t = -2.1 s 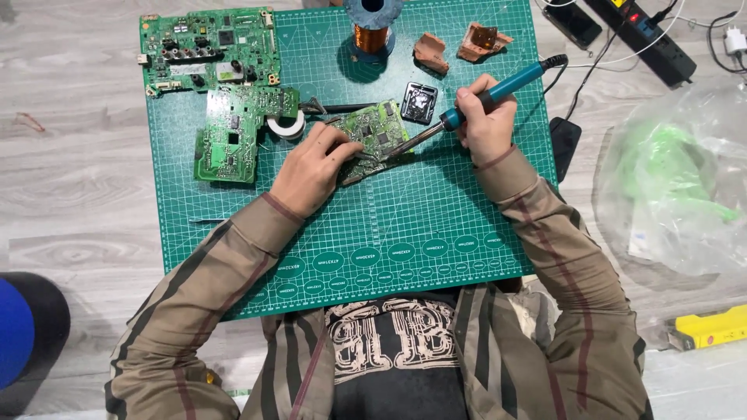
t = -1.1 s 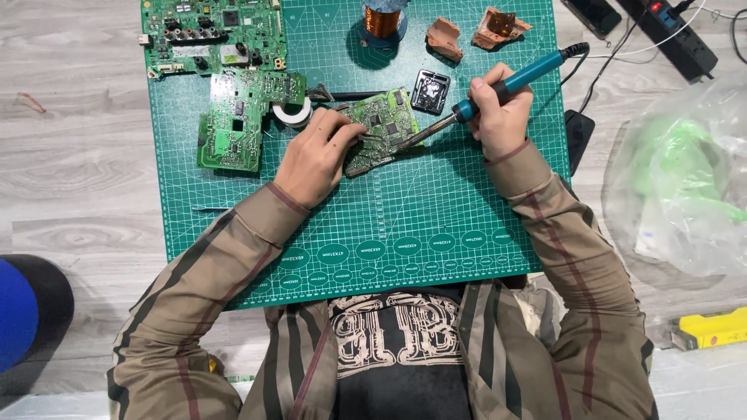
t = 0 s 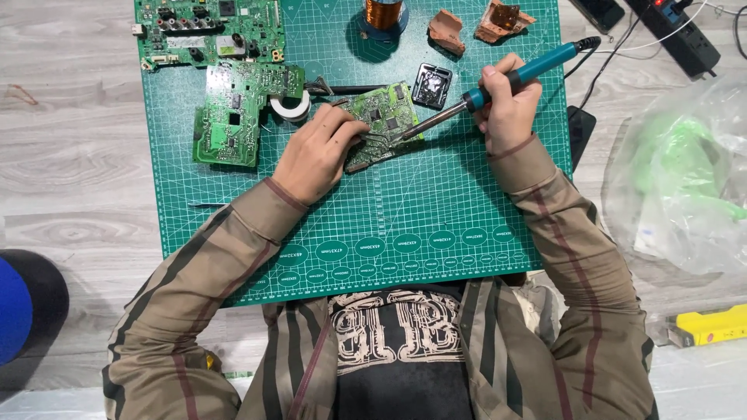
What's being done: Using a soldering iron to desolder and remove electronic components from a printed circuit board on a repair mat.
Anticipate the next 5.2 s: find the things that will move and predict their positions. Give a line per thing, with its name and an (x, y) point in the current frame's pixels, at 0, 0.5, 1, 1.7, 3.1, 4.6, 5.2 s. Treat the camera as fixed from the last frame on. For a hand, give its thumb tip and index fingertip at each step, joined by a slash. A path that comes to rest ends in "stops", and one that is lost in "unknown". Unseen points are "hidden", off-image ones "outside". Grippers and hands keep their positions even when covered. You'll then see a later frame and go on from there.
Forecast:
teal-handled soldering iron: (495, 91) (494, 90) (491, 94) (564, 62) stops
curved metal tweezers: (369, 135) (369, 138) (373, 141) hidden (410, 82) stops
left hand: (355, 136)/(363, 125) (357, 141)/(366, 128) (357, 144)/(369, 131) (383, 86)/(392, 81) (395, 85)/(409, 81) stops
right hand: (489, 70)/(495, 82) (490, 69)/(494, 81) (483, 74)/(491, 86) (588, 41)/(574, 53) stops

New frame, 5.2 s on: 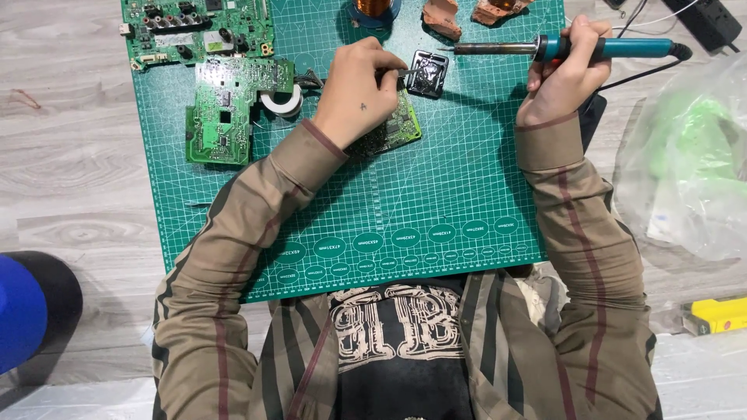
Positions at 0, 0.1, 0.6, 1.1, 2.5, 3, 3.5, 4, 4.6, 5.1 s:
teal-handled soldering iron: (563, 48) (561, 48) (510, 86) (500, 89) (481, 93) stops
curved metal tweezers: (398, 71) (390, 72) (346, 140) (343, 146) (356, 155) stops
small rectangular light-green circuit board: (381, 118) (381, 118) (381, 118) (368, 120) stops
left hand: (389, 71)/(402, 68) (387, 69)/(399, 67) (335, 146)/(346, 131) (339, 148)/(346, 134) (347, 153)/(352, 144) stops
right hand: (590, 25)/(579, 38) (589, 24)/(577, 37) (519, 55)/(520, 68) (502, 63)/(505, 77) (479, 67)/(483, 82) stops

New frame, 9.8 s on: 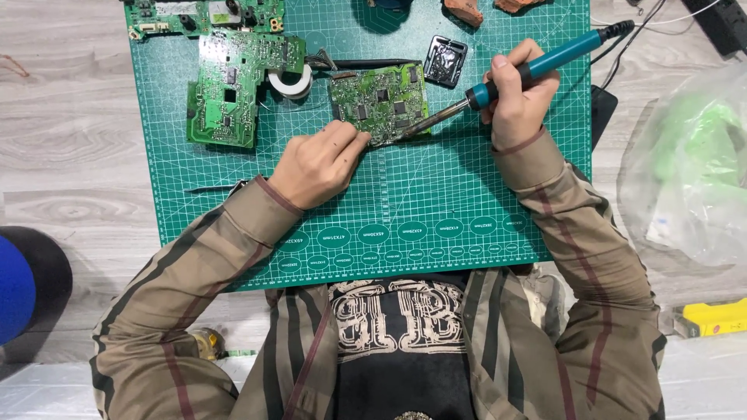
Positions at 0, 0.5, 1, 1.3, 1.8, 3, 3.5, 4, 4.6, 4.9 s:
teal-handled soldering iron: (500, 85) (509, 85) (584, 37) (576, 40) (568, 45) (576, 40) (572, 36) (570, 37) (582, 32) (590, 35)
curved metal tweezers: (369, 144) (374, 146) (366, 132) (362, 132) (357, 134) (361, 129) (361, 129) (362, 129) (361, 126) (363, 98)
left hand: (355, 138)/(364, 132) (359, 144)/(368, 138) (360, 133)/(368, 121) (360, 131)/(365, 121) (361, 137)/(367, 133) (364, 134)/(366, 123) (365, 136)/(368, 124) (366, 135)/(370, 123) (365, 133)/(368, 121) (367, 101)/(373, 82)
right hand: (499, 59)/(504, 76) (509, 57)/(513, 73) (610, 11)/(596, 29) (599, 13)/(593, 32) (587, 16)/(581, 35) (599, 13)/(590, 28) (592, 5)/(584, 25) (588, 9)/(580, 26) (608, 5)/(593, 18) (624, 8)/(603, 28)

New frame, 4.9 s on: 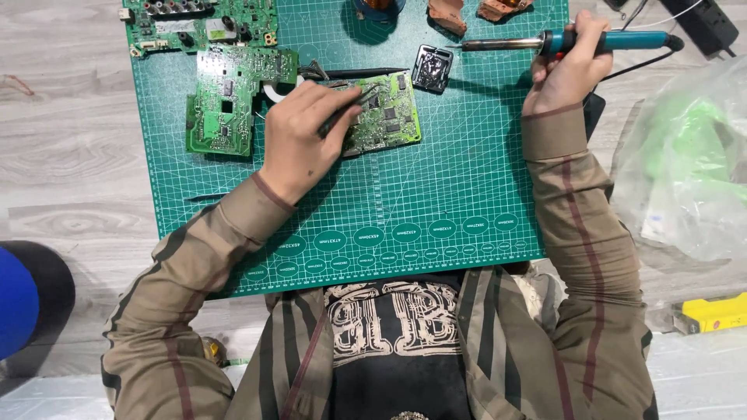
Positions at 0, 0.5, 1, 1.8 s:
teal-handled soldering iron: (565, 42) (574, 38) (581, 28) (597, 22)
curved metal tweezers: (350, 106) (397, 52) (400, 41) (401, 25)
left hand: (355, 109)/(359, 90) (392, 58)/(402, 37) (374, 56)/(397, 29) (389, 32)/(395, 15)
right hand: (595, 16)/(577, 35) (607, 14)/(587, 27) (616, 3)/(598, 19) outside/(604, 14)

